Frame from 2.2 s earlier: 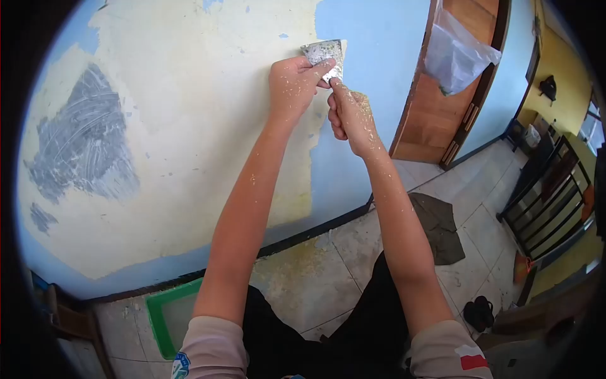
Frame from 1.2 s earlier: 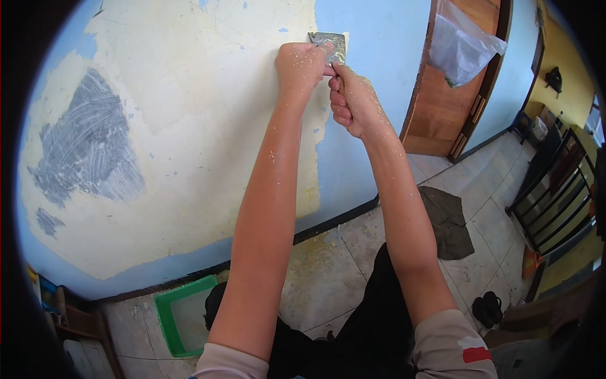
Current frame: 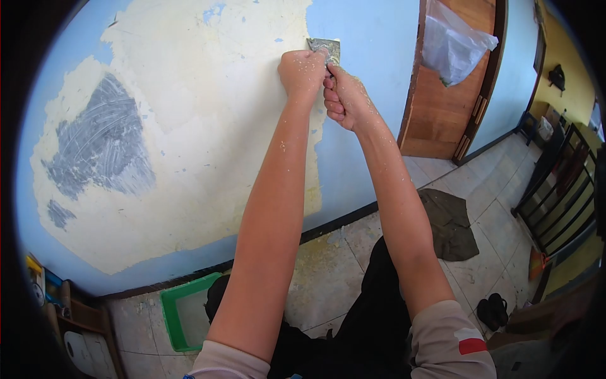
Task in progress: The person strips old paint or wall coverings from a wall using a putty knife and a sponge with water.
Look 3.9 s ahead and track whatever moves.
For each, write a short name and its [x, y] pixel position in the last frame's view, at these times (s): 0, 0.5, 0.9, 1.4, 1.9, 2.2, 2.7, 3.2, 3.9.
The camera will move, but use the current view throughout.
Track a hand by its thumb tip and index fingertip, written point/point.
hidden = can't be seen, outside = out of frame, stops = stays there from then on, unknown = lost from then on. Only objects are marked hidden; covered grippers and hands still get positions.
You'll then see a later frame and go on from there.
metal putty knife with wooden handle: [330, 62] [332, 63] [328, 71] [332, 65] [327, 65] [326, 65] [327, 50] [319, 66] [319, 66]
left hand: [326, 52]/[323, 65] [316, 59]/[315, 72] [312, 81]/[330, 68] [326, 66]/[332, 59] [316, 68]/[330, 57] [315, 66]/[330, 53] [318, 52]/[331, 40] [313, 67]/[322, 56] [311, 66]/[322, 55]
right hand: [331, 64]/[334, 85] [334, 65]/[336, 88] [332, 70]/[335, 95] [337, 65]/[341, 86] [331, 64]/[329, 89] [330, 61]/[328, 86] [334, 45]/[331, 72] [326, 62]/[328, 89] [323, 61]/[323, 86]

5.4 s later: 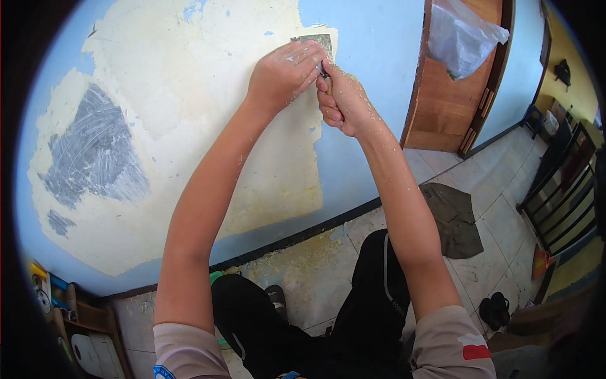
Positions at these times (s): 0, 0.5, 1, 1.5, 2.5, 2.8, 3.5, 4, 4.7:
metal putty knife with wooden handle: [320, 66] [318, 54] [318, 51] [316, 60] [317, 55] [315, 55] [323, 58] [323, 59] [326, 66]
left hand: [314, 65]/[321, 54] [311, 55]/[320, 41] [310, 53]/[319, 39] [306, 61]/[320, 45] [305, 55]/[316, 38] [306, 53]/[315, 40] [313, 55]/[323, 41] [311, 59]/[322, 43] [313, 65]/[324, 48]
right hand: [327, 61]/[328, 88] [326, 49]/[326, 79] [326, 46]/[327, 74] [323, 54]/[323, 83] [326, 59]/[322, 88] [326, 59]/[319, 88] [332, 58]/[327, 87] [332, 61]/[327, 91] [326, 78]/[332, 86]

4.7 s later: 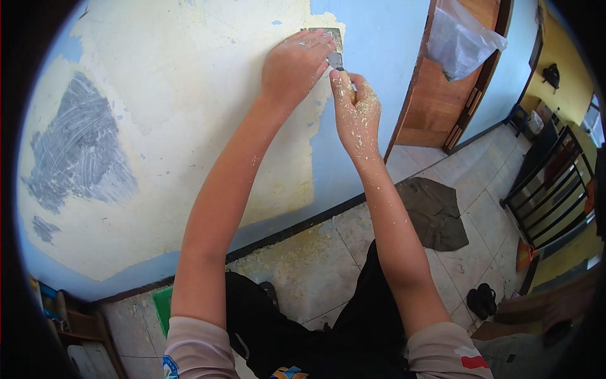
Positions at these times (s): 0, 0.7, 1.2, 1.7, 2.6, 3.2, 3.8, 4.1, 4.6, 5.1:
metal putty knife with wooden handle: [335, 62] [333, 49] [334, 46] [338, 40] [338, 47] [334, 43] [334, 41] [338, 25] [330, 38] [330, 38]
left hand: [320, 59]/[334, 43] [320, 46]/[331, 32] [322, 45]/[334, 30] [322, 40]/[335, 25] [322, 48]/[337, 31] [322, 43]/[335, 26] [319, 39]/[334, 23] [323, 29]/[336, 12] [317, 40]/[328, 21] [316, 39]/[327, 20]
right hand: [337, 74]/[339, 82] [332, 63]/[338, 65] [335, 60]/[337, 62] [342, 50]/[338, 56] [340, 60]/[336, 67] [337, 56]/[336, 60] [335, 51]/[332, 56] [340, 36]/[338, 42] [330, 50]/[327, 56] [330, 49]/[329, 61]

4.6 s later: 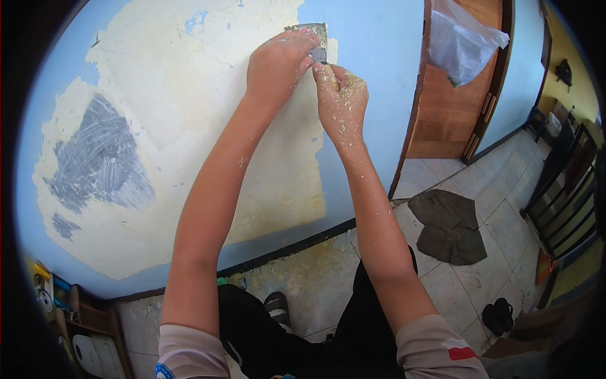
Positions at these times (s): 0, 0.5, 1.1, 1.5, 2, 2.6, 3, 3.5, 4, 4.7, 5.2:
metal putty knife with wooden handle: [318, 56] [317, 55] [316, 58] [313, 55] [310, 40] [308, 38] [326, 56] [226, 232] [183, 346] [205, 347] [204, 340]
dark gray and orange cleaning rag: hidden hidden hidden hidden hidden hidden hidden hidden [207, 324] [222, 323] [216, 319]
left hand: [308, 58]/[316, 39] [306, 57]/[314, 38] [303, 61]/[312, 42] [299, 55]/[310, 37] [300, 43]/[309, 24] [297, 40]/[309, 20] [312, 78]/[324, 59] [225, 238]/[251, 239] [177, 341]/[187, 338] [199, 341]/[212, 340] [209, 333]/[211, 333]
right hand: [317, 67]/[318, 73] [317, 66]/[320, 77] [315, 71]/[321, 85] [314, 64]/[320, 86] [308, 51]/[308, 67] [306, 50]/[304, 59] [330, 78]/[330, 86] [240, 243]/[244, 233] [210, 309]/[206, 302] [228, 329]/[224, 323] [217, 324]/[216, 318]

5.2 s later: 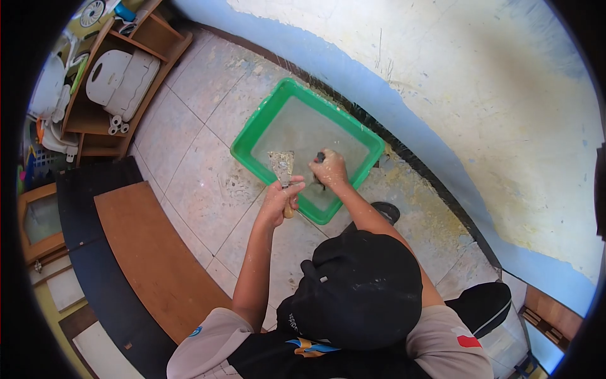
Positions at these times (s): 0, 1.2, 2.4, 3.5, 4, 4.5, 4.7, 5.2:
metal putty knife with wooden handle: [284, 181] [319, 183] [341, 148] [296, 154] [330, 136] [369, 142] [368, 138] [436, 153]
dark gray and orange cleaning rag: [320, 165] [353, 155] hidden hidden hidden hidden hidden hidden
left hand: [303, 184]/[301, 180] [312, 171]/[320, 197] [419, 149]/[417, 157] [381, 132]/[378, 138] [374, 135]/[370, 142] [381, 151]/[372, 162] [378, 145]/[369, 158] [440, 169]/[422, 176]
right hand: [311, 167]/[317, 160] [362, 133]/[350, 139] unknown

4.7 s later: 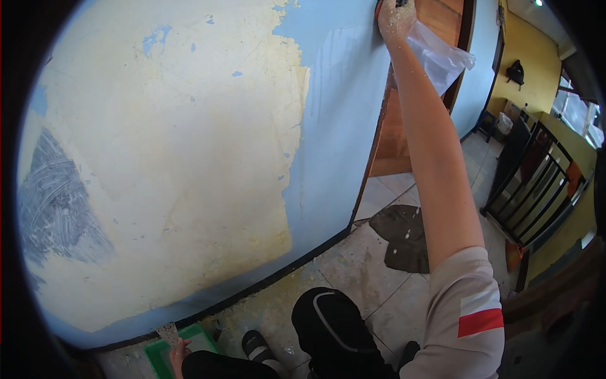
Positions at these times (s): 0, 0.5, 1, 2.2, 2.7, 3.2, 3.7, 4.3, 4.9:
metal putty knife with wooden handle: [172, 339] [167, 321] [173, 335] [224, 313] [223, 306] [223, 306] [211, 299] [229, 303] [242, 301]
dark gray and orange cleaning rag: [396, 4] [313, 38] hidden [372, 42] [379, 57] [386, 71] [372, 85] [343, 112] [321, 125]
left hand: [176, 337]/[187, 343] [174, 324]/[182, 331] [178, 337]/[186, 346] [231, 321]/[231, 328] [229, 311]/[230, 321] [230, 313]/[231, 322] [219, 307]/[221, 316] [236, 312]/[235, 320] [249, 311]/[247, 318]
right hand: outside [312, 26]/[322, 29] [388, 38]/[388, 43] [378, 22]/[388, 25] outside [376, 66]/[384, 60] [367, 82]/[373, 77] [326, 119]/[332, 106] [308, 132]/[313, 120]

